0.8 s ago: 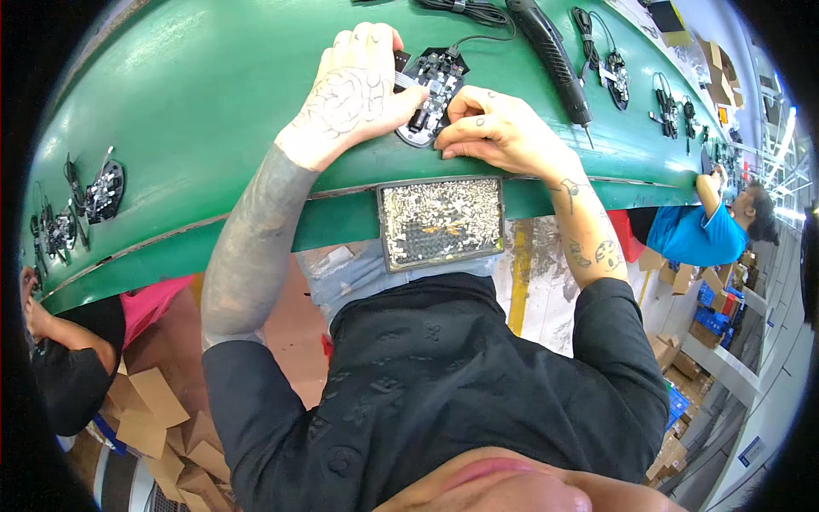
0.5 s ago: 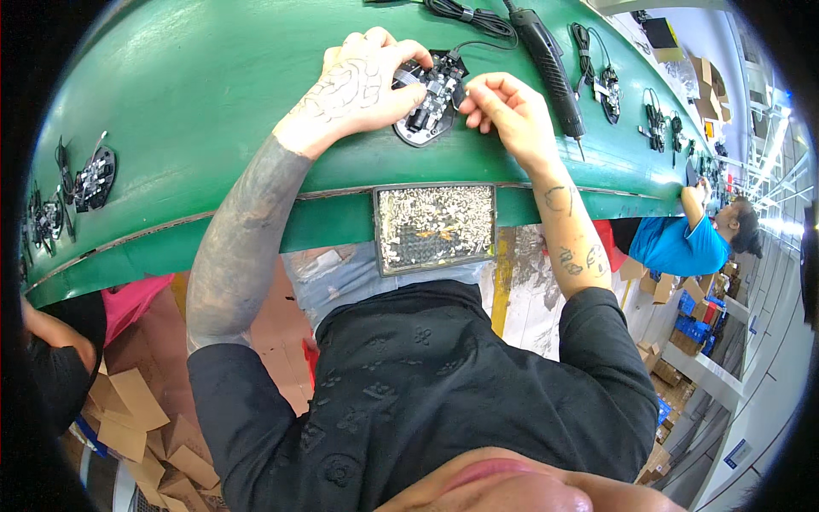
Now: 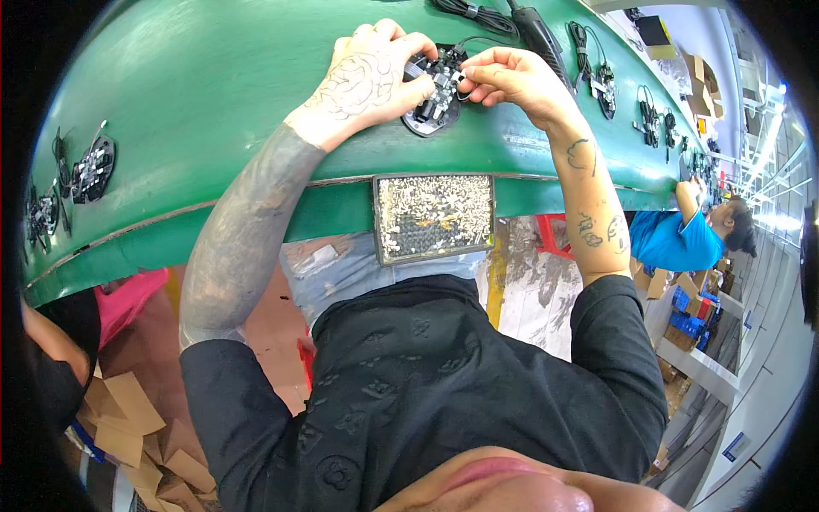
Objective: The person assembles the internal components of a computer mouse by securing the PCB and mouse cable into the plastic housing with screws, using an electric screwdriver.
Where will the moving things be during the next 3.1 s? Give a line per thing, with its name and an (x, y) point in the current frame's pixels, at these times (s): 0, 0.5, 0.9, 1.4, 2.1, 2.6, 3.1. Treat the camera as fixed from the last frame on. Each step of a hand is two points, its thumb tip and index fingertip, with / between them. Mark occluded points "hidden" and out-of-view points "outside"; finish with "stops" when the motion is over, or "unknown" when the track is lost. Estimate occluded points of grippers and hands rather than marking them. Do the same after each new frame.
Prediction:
black electric screwdriver: (545, 54) (545, 54) (545, 54) (626, 69) (655, 55) (620, 27) (631, 46)
open wired mouse assembly: (435, 90) (444, 91) (443, 93) (460, 58) (460, 58) (460, 58) (479, 52)
left hand: (422, 79)/(430, 53) (437, 82)/(440, 54) (422, 117)/(439, 67) (421, 169)/(436, 129) (429, 220)/(440, 196) (452, 187)/(456, 159) (514, 79)/(501, 16)
right hand: (471, 68)/(465, 70) (465, 67)/(482, 70) (464, 61)/(483, 58) (571, 34)/(572, 36) (593, 23)/(535, 23) (510, 33)/(532, 17) (580, 25)/(556, 6)

